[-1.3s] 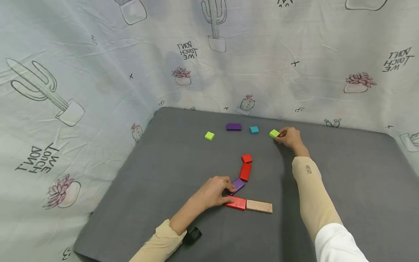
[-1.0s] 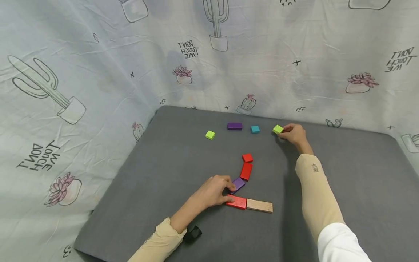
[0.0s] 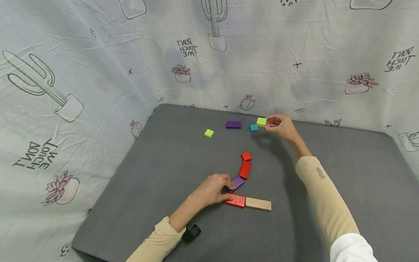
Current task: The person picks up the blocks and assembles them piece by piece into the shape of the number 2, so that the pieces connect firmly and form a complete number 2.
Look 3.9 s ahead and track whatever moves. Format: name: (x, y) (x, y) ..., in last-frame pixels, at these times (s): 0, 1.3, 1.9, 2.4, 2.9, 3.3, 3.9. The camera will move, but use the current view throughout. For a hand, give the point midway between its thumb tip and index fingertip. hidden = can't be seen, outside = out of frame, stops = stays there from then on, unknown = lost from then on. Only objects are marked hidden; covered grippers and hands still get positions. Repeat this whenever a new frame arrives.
small lime green square block: (261, 122) (240, 147) (239, 149) stops
small teal square block: (254, 127) (254, 127) (254, 127) (254, 127) (254, 128) (262, 121) (249, 100)
right hand: (264, 125) (242, 146) (241, 148) (242, 146) (252, 127) (261, 120) (247, 100)

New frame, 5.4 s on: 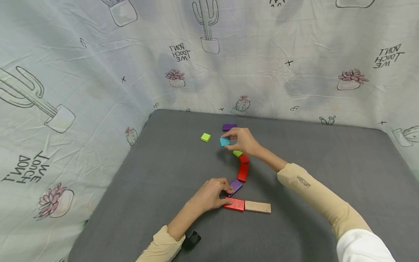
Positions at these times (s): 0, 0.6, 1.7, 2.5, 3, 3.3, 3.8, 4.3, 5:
small teal square block: (225, 141) (228, 146) (229, 147) stops
dark purple rectangular block: (229, 127) (229, 127) (229, 127) (229, 127) (230, 127) (230, 128) (236, 112) (219, 107) (207, 134)
right hand: (222, 143) (225, 147) (227, 150) (228, 147) (229, 128) (229, 128) (236, 114) (219, 109) (207, 135)

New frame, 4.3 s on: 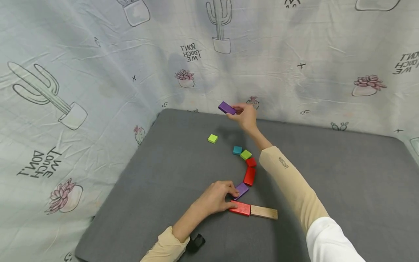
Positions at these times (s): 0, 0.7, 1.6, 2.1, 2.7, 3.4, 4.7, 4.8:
dark purple rectangular block: (227, 108) (214, 135) (224, 150) stops
small lime green square block: (213, 138) (213, 138) (213, 138) (213, 138) (213, 138) (229, 116) (230, 141) (227, 147)
right hand: (227, 110) (213, 137) (224, 151) (224, 152) (217, 136) (224, 117) (227, 143) (224, 148)

